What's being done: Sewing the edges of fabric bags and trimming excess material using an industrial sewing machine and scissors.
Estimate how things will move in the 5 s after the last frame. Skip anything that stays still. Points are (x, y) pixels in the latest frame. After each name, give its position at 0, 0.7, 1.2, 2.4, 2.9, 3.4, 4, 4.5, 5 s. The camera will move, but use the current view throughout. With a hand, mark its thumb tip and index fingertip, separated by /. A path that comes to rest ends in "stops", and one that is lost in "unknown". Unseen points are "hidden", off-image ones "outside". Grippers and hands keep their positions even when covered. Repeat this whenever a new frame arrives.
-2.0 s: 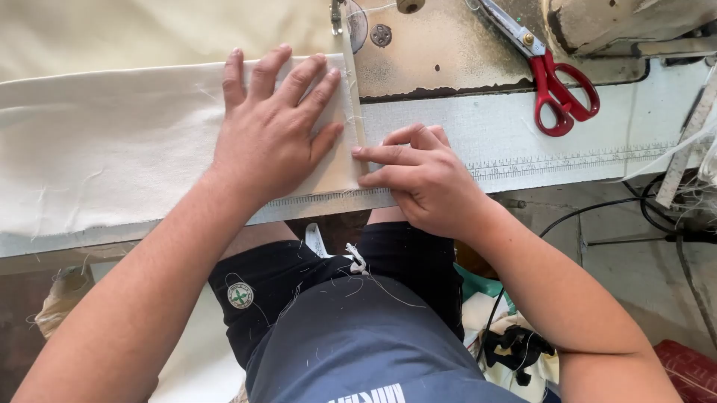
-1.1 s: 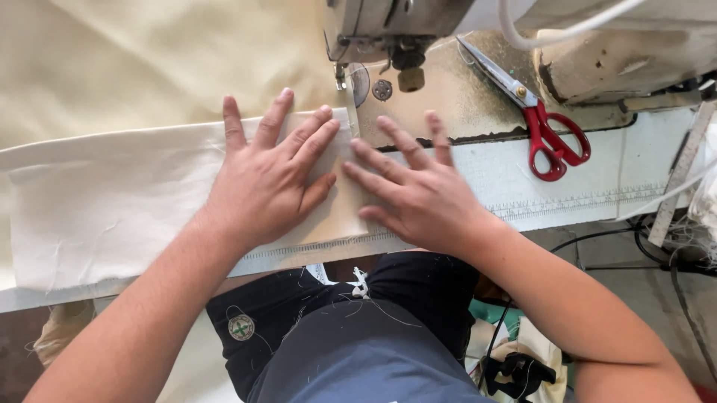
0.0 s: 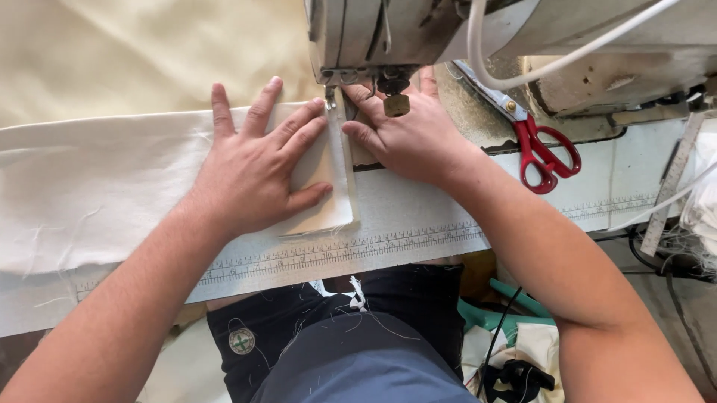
cream fabric bag with white panel and green handles: (157, 95) (161, 96) (167, 65) outside outside outside outside outside outside
red-handled scissors: (522, 123) (522, 123) (522, 123) (522, 123) (522, 123) (522, 123) (481, 212) (364, 248) (289, 187)
left hand: (334, 190)/(326, 113) (337, 216)/(326, 128) (333, 172)/(319, 83) (308, 33)/outside (313, 35)/outside (168, 128)/(93, 65) (209, 202)/(128, 145) (229, 222)/(132, 166) (223, 221)/(122, 168)
right hand: (342, 125)/(340, 80) (579, 139)/(624, 110) (568, 143)/(622, 115) unknown

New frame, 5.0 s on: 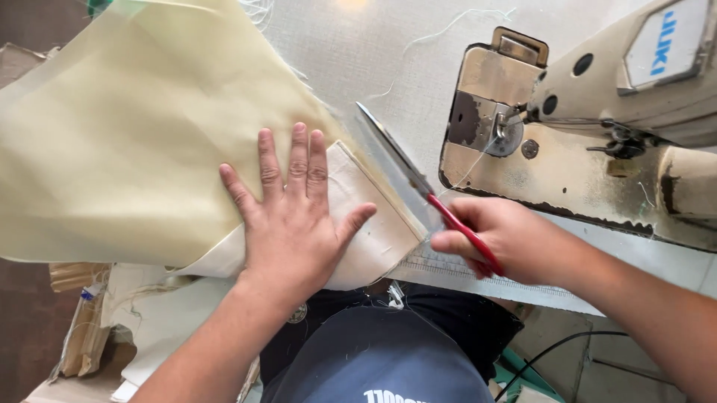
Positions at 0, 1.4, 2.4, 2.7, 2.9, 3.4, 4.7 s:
cream fabric bag with white panel and green handles: (190, 140) hidden (282, 232) (314, 246) (367, 263) (379, 278) (362, 258)
red-handled scissors: (431, 197) (645, 216) stops
right hand: (433, 249)/(463, 251) (497, 148)/(527, 145) (568, 249)/(557, 242) (422, 319)/(405, 287) (503, 306)/(478, 292) (551, 309)/(554, 288) (539, 282)/(539, 264)

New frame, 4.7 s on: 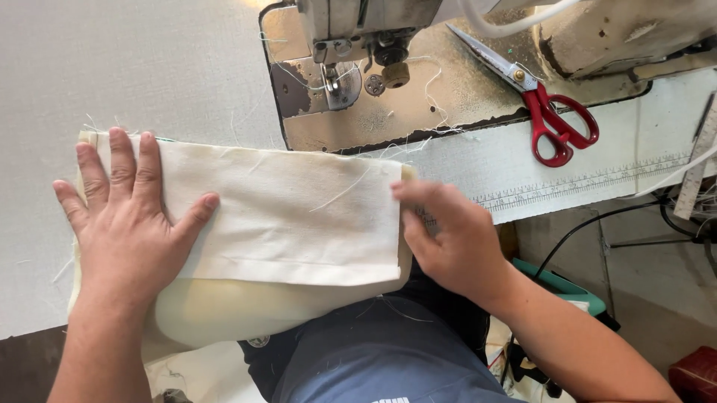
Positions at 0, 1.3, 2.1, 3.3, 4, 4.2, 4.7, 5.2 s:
cream fabric bag with white panel and green handles: (241, 263) (248, 260) (238, 265) (187, 235) (192, 220) (193, 228) (183, 232) (181, 234)
left hand: (211, 195)/(146, 131) (215, 195)/(152, 133) (371, 228)/(368, 195) (351, 193)/(338, 137) (342, 166)/(330, 112) (341, 169)/(329, 116) stops
right hand: (414, 214)/(398, 198) (380, 211)/(388, 170) (376, 216)/(394, 168) (347, 200)/(345, 158) (342, 163)/(338, 119) (353, 82)/(353, 64) (341, 101)/(345, 101) (430, 45)/(443, 73)

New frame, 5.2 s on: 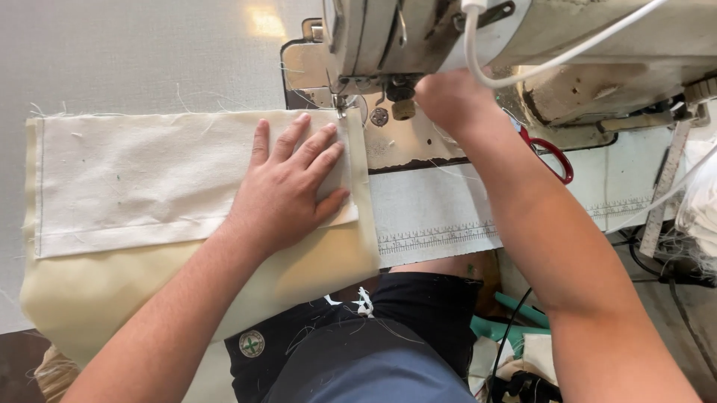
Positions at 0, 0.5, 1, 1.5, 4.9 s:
cream fabric bag with white panel and green handles: (196, 241) (198, 237) (205, 235) (199, 239) (103, 207)
left hand: (347, 193)/(340, 144) (347, 186)/(341, 137) (341, 210)/(335, 197) (345, 227)/(339, 204) (282, 152)/(226, 81)
right hand: (433, 88)/(443, 113) (591, 138)/(617, 116) (365, 299)/(359, 267) (353, 297)/(346, 291) (583, 155)/(579, 142)

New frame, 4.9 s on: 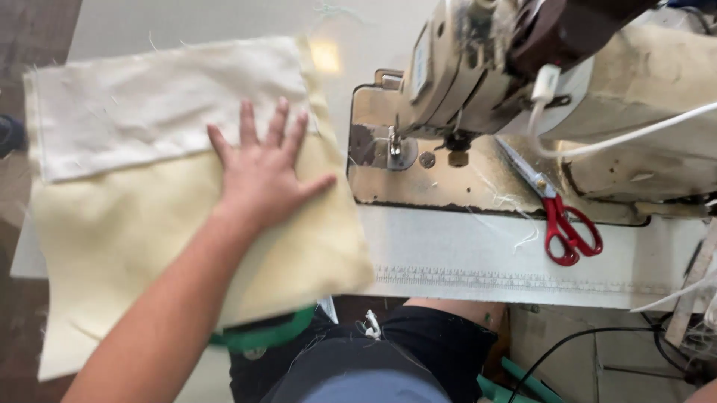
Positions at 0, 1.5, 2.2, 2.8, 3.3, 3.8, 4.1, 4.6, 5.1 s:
cream fabric bag with white panel and green handles: (185, 190) (223, 215) (222, 216) (220, 223) (222, 215) (225, 208) (226, 203) (220, 206) (216, 210)
red-handled scissors: (550, 199) (433, 373) (419, 357) (417, 341) (408, 317) (394, 289) (384, 269) (374, 239) (361, 216)
left hand: (339, 173)/(305, 106) (366, 304)/(353, 279) (341, 255)/(311, 175) (341, 265)/(313, 183) unknown
right hand: (614, 228)/(611, 215) outside outside (406, 389)/(447, 391) (394, 364)/(434, 362) (376, 332)/(421, 335) (365, 315)/(404, 312) (358, 282)/(395, 283) (349, 256)/(379, 255)

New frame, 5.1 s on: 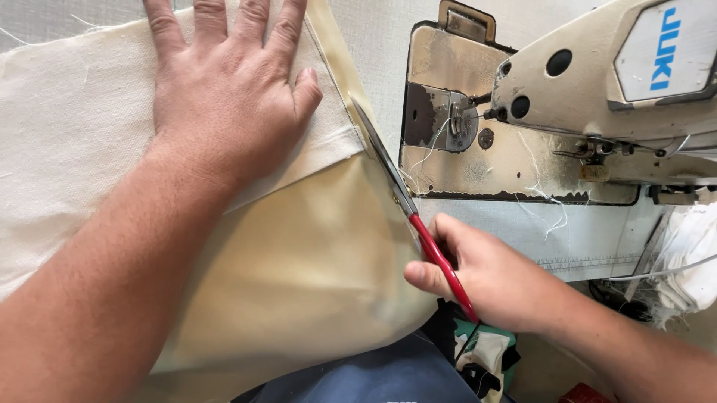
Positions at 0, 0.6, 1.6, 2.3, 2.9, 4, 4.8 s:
cream fabric bag with white panel and green handles: (218, 218) (207, 218) (193, 210) (203, 252) (141, 304) (101, 256) outside
red-handled scissors: (413, 218) (393, 171) (363, 106) (519, 285) (411, 166) (640, 181) (647, 200)
left hand: (316, 69)/outside (315, 68)/outside (308, 64)/outside (372, 118)/(355, 25) (320, 199)/(263, 93) (348, 185)/(282, 71) outside/(163, 394)
right hand: (404, 270)/(439, 267) (385, 222)/(421, 227) (357, 156)/(387, 169) (527, 325)/(523, 326) (403, 194)/(428, 202) (562, 227)/(598, 181) (482, 183)/(491, 166)

